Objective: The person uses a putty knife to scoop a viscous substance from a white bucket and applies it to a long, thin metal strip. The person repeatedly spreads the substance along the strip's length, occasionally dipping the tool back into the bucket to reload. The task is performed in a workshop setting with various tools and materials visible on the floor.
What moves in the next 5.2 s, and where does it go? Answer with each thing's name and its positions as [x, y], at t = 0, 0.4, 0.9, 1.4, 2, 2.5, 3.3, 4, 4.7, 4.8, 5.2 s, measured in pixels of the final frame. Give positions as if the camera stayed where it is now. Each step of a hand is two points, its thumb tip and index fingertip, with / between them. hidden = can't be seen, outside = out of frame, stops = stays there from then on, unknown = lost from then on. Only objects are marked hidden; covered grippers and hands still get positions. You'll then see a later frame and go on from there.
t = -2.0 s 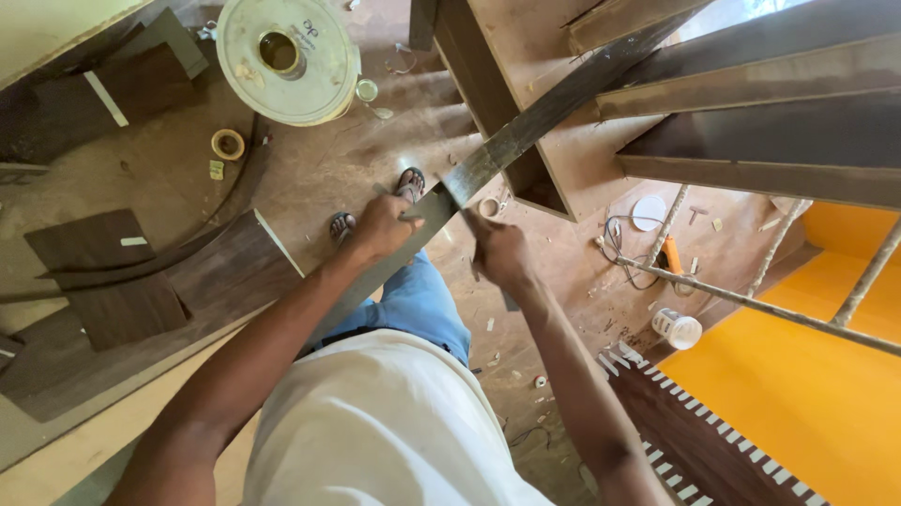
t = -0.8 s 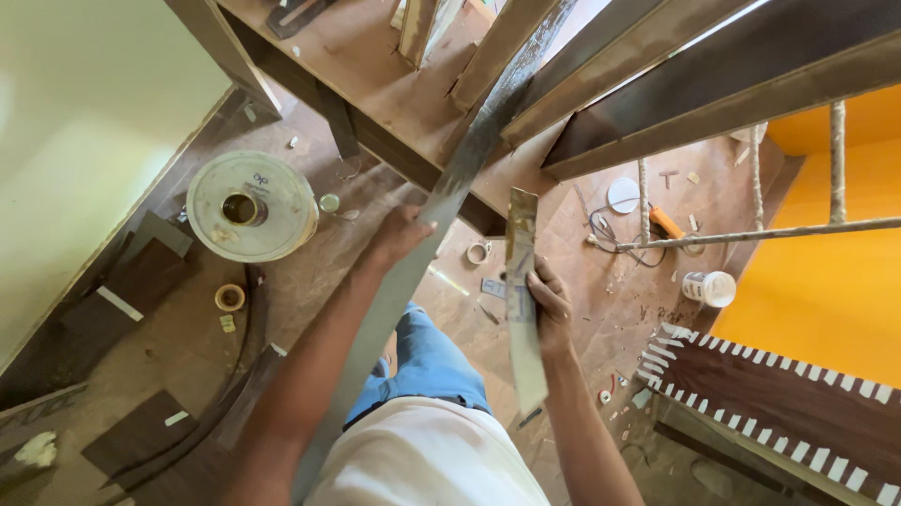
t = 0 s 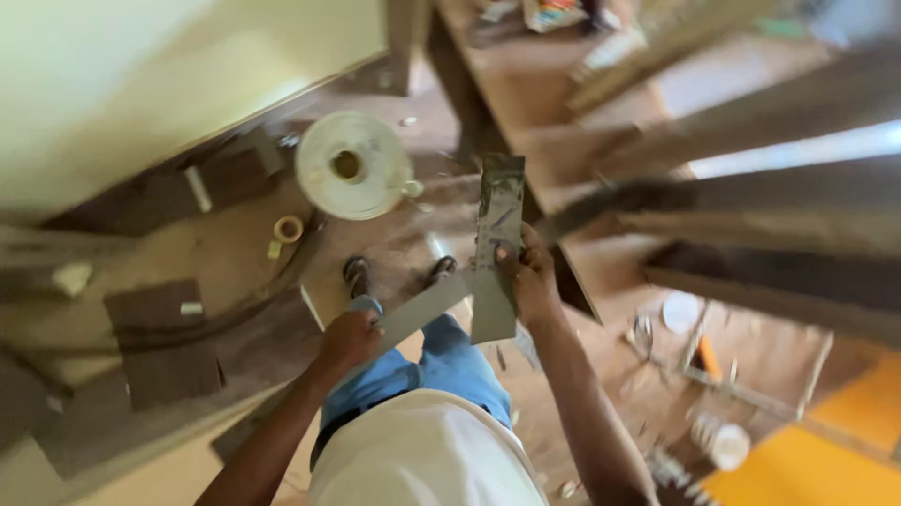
long grey laminate strip: [462, 285] [457, 305] [450, 307] [452, 305] [454, 300] [466, 304] [467, 304] [466, 310] [536, 252] [551, 243] [559, 254]
short flat glue spreader: [497, 247] [386, 187] [358, 161] [363, 156] [397, 183] [408, 183] [376, 173] [391, 172] [403, 261] [439, 291] [549, 416]
left hand: [384, 330]/[374, 325] [376, 360]/[375, 349] [377, 364]/[372, 368] [381, 361]/[377, 364] [378, 348]/[373, 358] [384, 349]/[380, 354] [381, 347]/[378, 351] [382, 350]/[379, 357] [390, 332]/[396, 329] [399, 327]/[402, 325] [446, 311]/[441, 313]
right hand: [500, 254]/[500, 229] [391, 181]/[391, 177] [367, 159]/[373, 157] [373, 153]/[375, 147] [403, 174]/[404, 170] [417, 178]/[410, 169] [384, 182]/[375, 186] [395, 155]/[371, 182] [436, 256]/[377, 266] [471, 292]/[405, 287] [595, 418]/[523, 373]

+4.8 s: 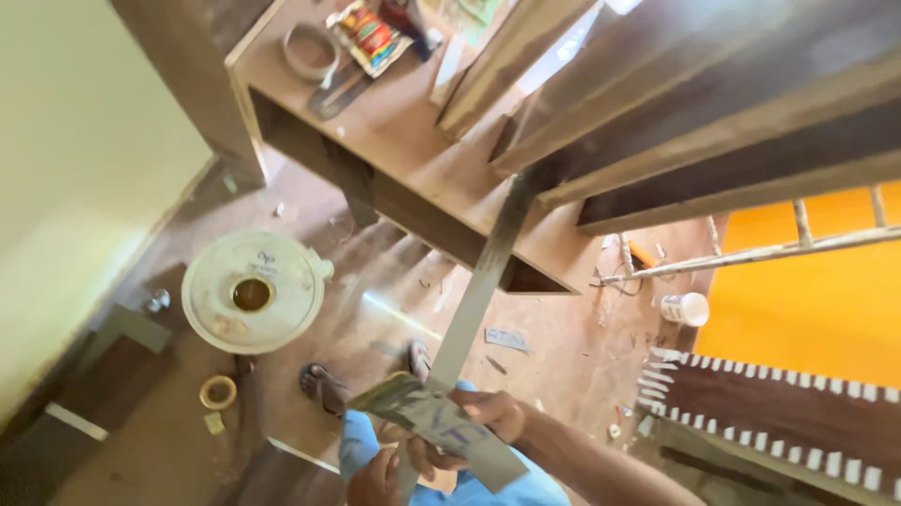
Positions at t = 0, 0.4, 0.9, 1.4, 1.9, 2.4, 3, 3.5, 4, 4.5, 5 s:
long grey laminate strip: [481, 281] [497, 291] [499, 308] [511, 319] [509, 325] [518, 315] [516, 316] [512, 321] [496, 319] [492, 315] [485, 307]
short flat glue spreader: [439, 426] [603, 468] [577, 352] [551, 330] [540, 315] [545, 359] [524, 419] [536, 431] [553, 400] [525, 308] [526, 302]
left hand: [398, 451]/[399, 445] [436, 408]/[431, 412] [447, 461]/[436, 456] [452, 483]/[442, 461] [453, 479]/[452, 457] [461, 474]/[456, 453] [461, 466]/[461, 445] [457, 461]/[460, 444] [422, 474]/[416, 458] [412, 477]/[419, 457] [405, 476]/[412, 459]
right hand: [472, 409]/[403, 443] [640, 443]/[556, 442] [593, 341]/[562, 329] [550, 324]/[542, 304] [536, 329]/[541, 304] [538, 376]/[542, 347] [536, 440]/[528, 408] [530, 406]/[518, 419] [560, 384]/[545, 386] [536, 329]/[521, 302] [538, 317]/[522, 288]

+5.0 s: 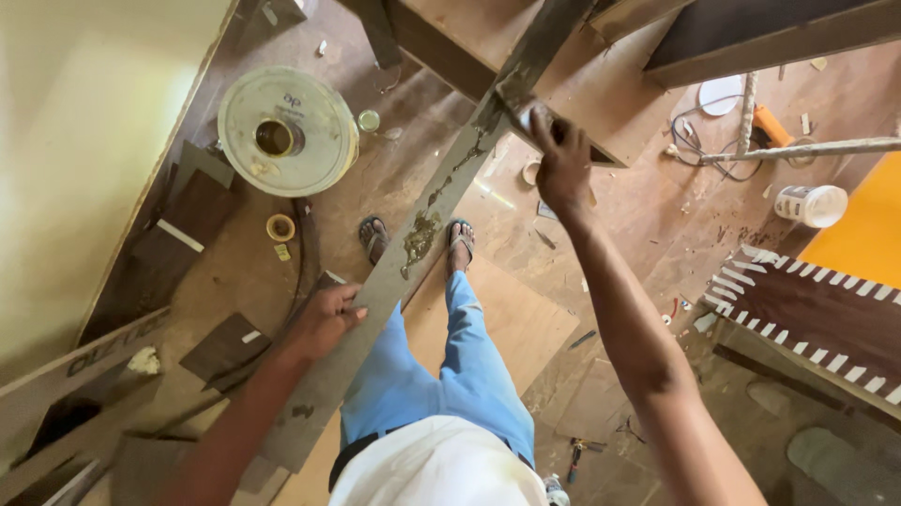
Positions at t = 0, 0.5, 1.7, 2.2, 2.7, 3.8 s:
short flat glue spreader: [535, 134] [538, 123] [513, 156] [542, 132] [553, 132] [527, 112]
right hand: [551, 155]/[529, 115] [550, 156]/[533, 110] [538, 190]/[512, 146] [552, 168]/[546, 124] [569, 172]/[556, 127] [545, 132]/[523, 97]

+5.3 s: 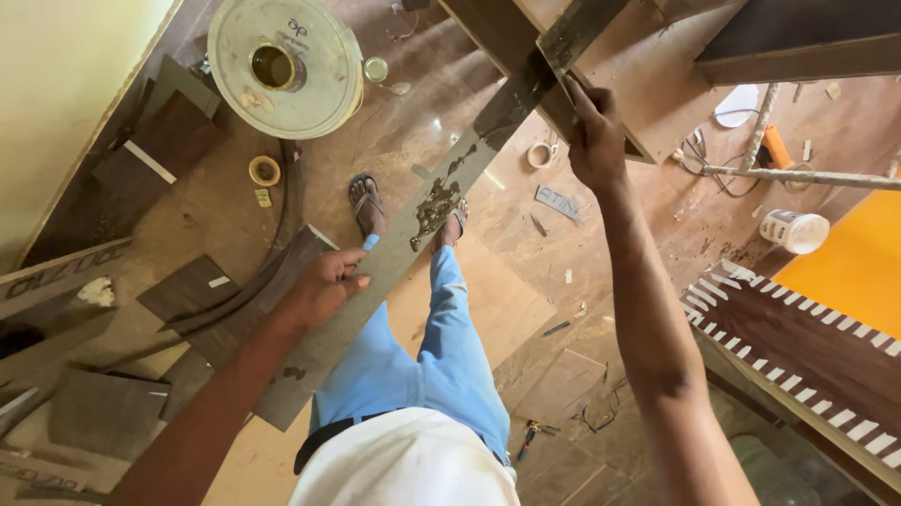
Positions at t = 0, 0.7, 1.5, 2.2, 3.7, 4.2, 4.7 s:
long grey laminate strip: [500, 119] [494, 131] [485, 139] [501, 133] [496, 158] [496, 177] [497, 164]
short flat glue spreader: [570, 91] [495, 177] [452, 225] [464, 220] [431, 311] [440, 316] [456, 282]
left hand: [369, 282]/[381, 266] [366, 284]/[378, 268] [379, 282]/[391, 266] [383, 281]/[389, 271] [387, 336]/[396, 322] [383, 349]/[393, 344] [389, 328]/[391, 325]
right hand: [584, 126]/[569, 82] [528, 216]/[495, 173] [479, 251]/[449, 219] [492, 254]/[464, 216] [471, 328]/[427, 309] [473, 340]/[439, 313] [487, 305]/[450, 282]

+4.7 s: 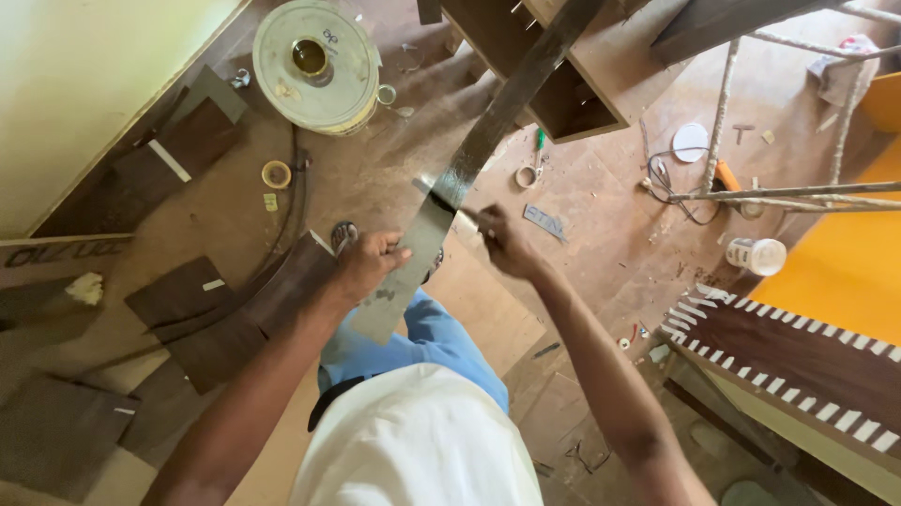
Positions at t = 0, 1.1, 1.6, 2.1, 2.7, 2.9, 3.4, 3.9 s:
long grey laminate strip: [503, 112] [487, 111] [474, 130] [472, 139] [467, 147] [476, 135] [475, 133] [487, 130]
short flat glue spreader: [467, 215] [442, 213] [460, 273] [468, 307] [492, 302] [461, 275] [463, 257] [464, 260]
left hand: [408, 257]/[410, 257] [389, 275]/[396, 263] [384, 275]/[392, 268] [392, 264]/[404, 263] [405, 250]/[421, 247] [409, 245]/[427, 243] [406, 191]/[440, 212] [439, 184]/[463, 198]
right hand: [494, 238]/[463, 212] [466, 224]/[436, 201] [459, 279]/[453, 252] [455, 295]/[470, 306] [495, 305]/[485, 296] [489, 301]/[470, 260] [482, 285]/[470, 249] [483, 289]/[466, 251]

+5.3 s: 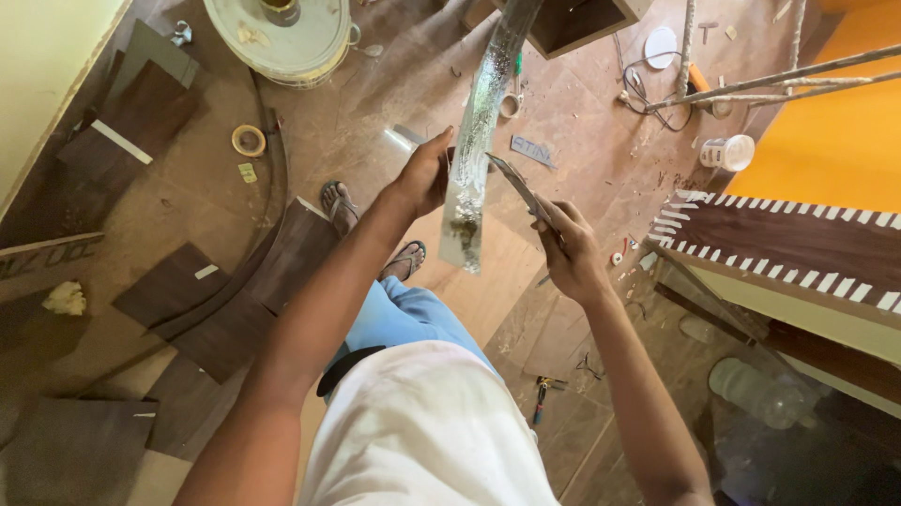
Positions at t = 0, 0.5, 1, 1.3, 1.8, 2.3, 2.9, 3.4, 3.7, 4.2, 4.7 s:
long grey laminate strip: [493, 70] [495, 78] [489, 81] [500, 79] [501, 80] [496, 85] [491, 83] [483, 85] [479, 83] [491, 91] [489, 80]
short flat glue spreader: [532, 201] [498, 209] [469, 281] [521, 202] [499, 202] [464, 287] [513, 226] [486, 250] [529, 262] [523, 253] [554, 244]
left hand: [452, 127]/[486, 150] [459, 117]/[491, 124] [462, 113]/[492, 120] [467, 116]/[500, 121] [471, 118]/[503, 128] [472, 118]/[502, 128] [462, 120]/[491, 129] [456, 122]/[483, 130] [453, 120]/[478, 128] [458, 119]/[487, 126] [456, 111]/[488, 127]
right hand: [539, 222]/[532, 195] [520, 233]/[491, 201] [508, 309]/[470, 273] [530, 228]/[514, 204] [530, 229]/[500, 195] [501, 308]/[462, 275] [555, 260]/[518, 217] [529, 284]/[487, 237] [538, 287]/[525, 259] [512, 241]/[508, 249] [554, 245]/[537, 250]

